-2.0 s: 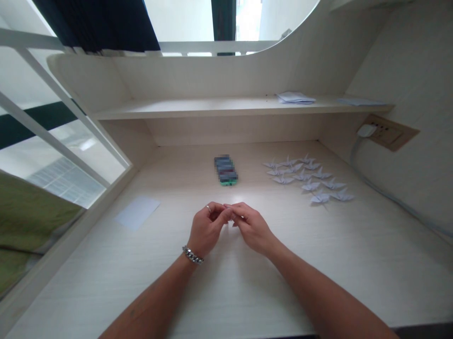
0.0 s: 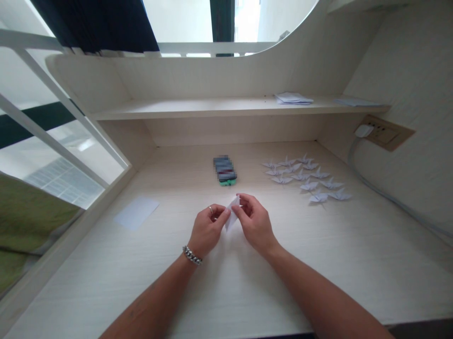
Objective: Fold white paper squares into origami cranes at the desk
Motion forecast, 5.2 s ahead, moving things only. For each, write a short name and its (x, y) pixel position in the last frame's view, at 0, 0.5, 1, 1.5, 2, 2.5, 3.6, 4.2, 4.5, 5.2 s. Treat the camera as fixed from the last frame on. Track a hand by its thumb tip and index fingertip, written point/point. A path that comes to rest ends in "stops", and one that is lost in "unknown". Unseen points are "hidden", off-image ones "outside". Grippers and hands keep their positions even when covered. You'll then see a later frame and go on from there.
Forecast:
partly folded white origami paper: (232, 212) (229, 210) (228, 218) (225, 215) (234, 209) (230, 213) (230, 218) stops
left hand: (232, 210)/(230, 216) (230, 209)/(227, 216) (231, 210)/(227, 216) (225, 206)/(221, 207) (210, 200)/(209, 194) (229, 212)/(226, 208) (233, 216)/(232, 214) stops
right hand: (235, 205)/(235, 196) (229, 207)/(231, 215) (226, 212)/(230, 217) (225, 218)/(229, 212) (238, 209)/(238, 205) (235, 206)/(232, 205) (232, 216)/(231, 215) stops

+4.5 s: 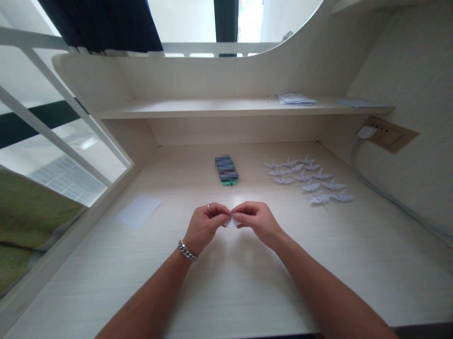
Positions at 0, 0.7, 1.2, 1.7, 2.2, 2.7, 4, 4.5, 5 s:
right hand: (232, 215)/(231, 214) (231, 213)/(233, 213) (232, 216)/(233, 210) (235, 222)/(236, 217) (236, 218)/(236, 213) (238, 219)/(239, 215) (249, 195)/(245, 195) (235, 213)/(234, 214) (233, 219)/(233, 217)

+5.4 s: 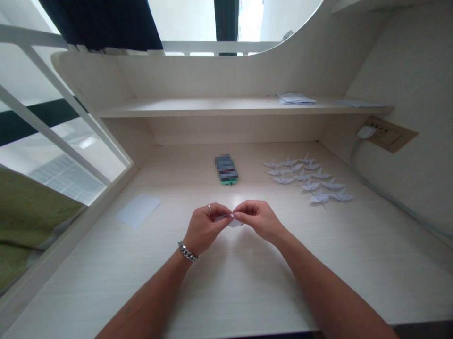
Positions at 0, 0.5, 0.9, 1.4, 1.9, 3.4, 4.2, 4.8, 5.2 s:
right hand: (233, 215)/(234, 216) (235, 215)/(232, 214) (234, 216)/(232, 221) (237, 218)/(236, 225) (240, 213)/(239, 215) (235, 212)/(232, 209) (235, 215)/(233, 214) stops

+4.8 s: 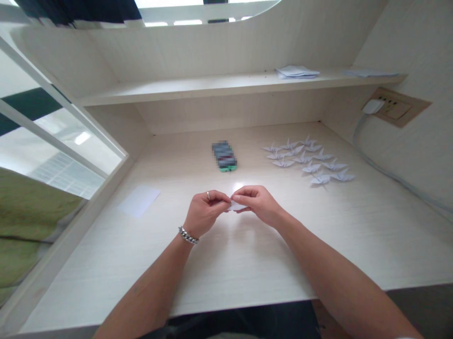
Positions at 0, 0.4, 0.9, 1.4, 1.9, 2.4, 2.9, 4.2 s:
partly folded white origami paper: (234, 205) (231, 204) (229, 202) (231, 204) (233, 203) (230, 205) (230, 196) (232, 204)
left hand: (232, 203)/(231, 203) (232, 199)/(230, 199) (230, 197)/(226, 192) (231, 200)/(228, 193) (231, 200)/(224, 195) (228, 202)/(229, 194) (226, 197)/(225, 192) (232, 203)/(230, 202)
right hand: (233, 200)/(231, 200) (231, 200)/(231, 200) (231, 200)/(232, 197) (232, 201)/(232, 198) (238, 201)/(235, 196) (235, 203)/(236, 199) (245, 190)/(240, 188) (232, 204)/(230, 202)

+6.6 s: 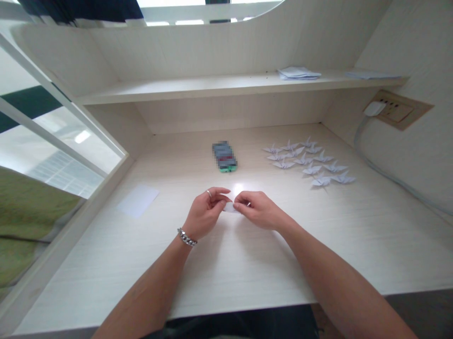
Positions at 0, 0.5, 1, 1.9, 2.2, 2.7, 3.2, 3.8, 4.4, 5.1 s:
partly folded white origami paper: (230, 207) (226, 193) (229, 195) (230, 196) (229, 196) (230, 196) (230, 196) (229, 196) (231, 194) (236, 188)
left hand: (228, 200)/(230, 193) (230, 196)/(229, 197) (231, 199)/(232, 200) (230, 196)/(226, 195) (230, 196)/(225, 196) (231, 196)/(225, 196) (231, 196)/(225, 197) (231, 196)/(225, 196) (230, 198)/(231, 197) (233, 202)/(241, 195)
right hand: (236, 205)/(237, 211) (232, 196)/(231, 196) (233, 198)/(234, 198) (233, 198)/(233, 200) (232, 197)/(232, 199) (232, 197)/(232, 199) (232, 197)/(232, 199) (233, 197)/(232, 199) (233, 198)/(231, 198) (235, 190)/(234, 192)

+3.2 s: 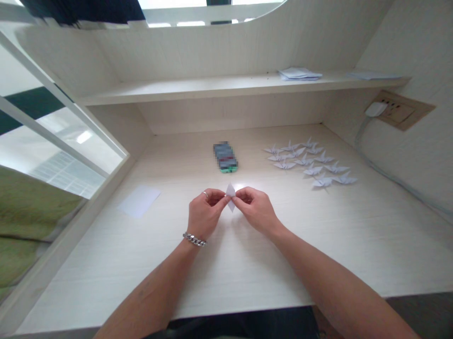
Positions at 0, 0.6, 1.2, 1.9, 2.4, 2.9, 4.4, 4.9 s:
partly folded white origami paper: (231, 197) (230, 197) (231, 195) (237, 189) (235, 191) (232, 196) (235, 202) (234, 203)
left hand: (231, 197)/(226, 197) (231, 197)/(226, 197) (231, 199)/(232, 198) (234, 203)/(242, 195) (237, 202)/(234, 197) (232, 198)/(230, 196) (239, 204)/(234, 206) (239, 207)/(237, 208)
right hand: (233, 198)/(233, 200) (233, 198)/(233, 200) (234, 199)/(231, 199) (236, 190)/(235, 192) (235, 193)/(235, 196) (233, 196)/(232, 199) (235, 193)/(235, 195) (239, 196)/(238, 191)

